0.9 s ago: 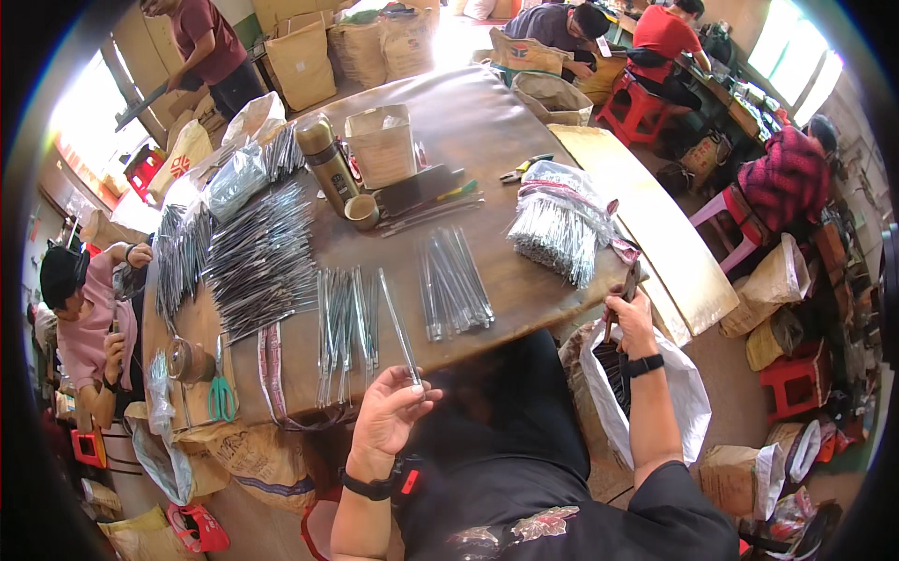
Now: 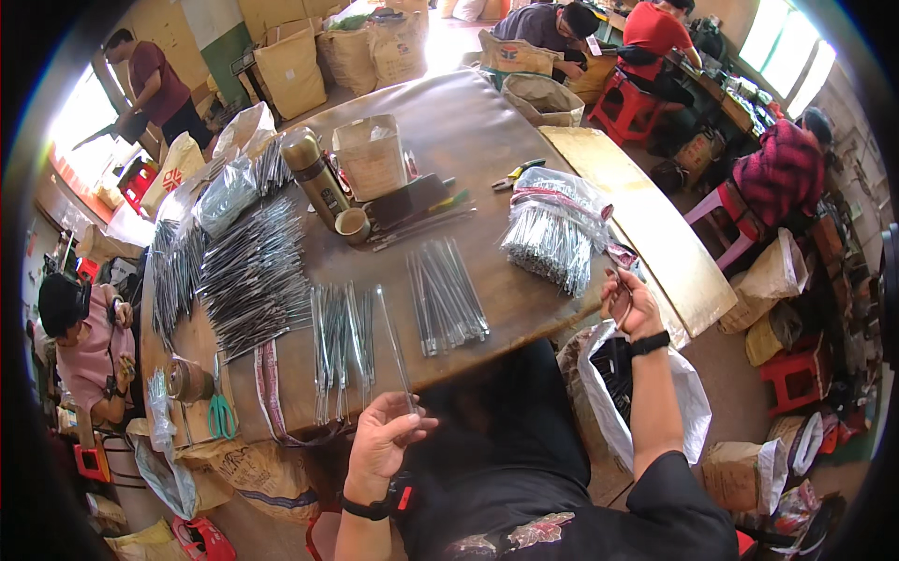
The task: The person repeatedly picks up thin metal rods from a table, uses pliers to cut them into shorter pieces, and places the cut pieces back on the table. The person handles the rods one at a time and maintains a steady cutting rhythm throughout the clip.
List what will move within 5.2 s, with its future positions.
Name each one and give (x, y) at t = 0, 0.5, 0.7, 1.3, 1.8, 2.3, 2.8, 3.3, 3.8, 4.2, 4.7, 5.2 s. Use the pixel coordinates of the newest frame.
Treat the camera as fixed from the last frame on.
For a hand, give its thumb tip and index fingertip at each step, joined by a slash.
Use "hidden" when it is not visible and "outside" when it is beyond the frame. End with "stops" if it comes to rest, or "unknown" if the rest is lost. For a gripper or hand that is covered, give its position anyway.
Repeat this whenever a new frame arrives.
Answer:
pliers: (622, 297) (585, 321) (542, 359) (504, 386) (508, 373) (507, 368) (498, 368) (521, 376) (494, 402) (489, 403) (488, 388) (529, 366)
long silver metal rod: (395, 351) (424, 357) (439, 359) (402, 371) (435, 378) (433, 380) (453, 375) (480, 413) (506, 435) (506, 430) (449, 393) hidden
thin dark metal rod: (618, 285) (565, 338) (510, 376) (502, 376) (479, 369) (473, 384) (475, 386) (458, 369) (478, 367) (473, 366) (466, 363) hidden
left hand: (414, 416)/(411, 399) (438, 416)/(436, 401) (459, 418)/(452, 402) (456, 423)/(446, 412) (463, 434)/(463, 419) (459, 436)/(462, 417) (444, 411)/(459, 414) (440, 402)/(437, 391) (444, 408)/(449, 393) (443, 408)/(448, 394) (432, 421)/(420, 399) (373, 377)/(360, 369)
right hand: (621, 270)/(610, 273) (574, 312)/(571, 307) (516, 367)/(521, 358) (472, 399)/(475, 387) (483, 387)/(484, 379) (484, 375)/(483, 370) (473, 383)/(474, 375) (527, 353)/(504, 364) (501, 427)/(483, 389) (504, 416)/(493, 398) (498, 407)/(491, 395) (526, 397)/(510, 379)

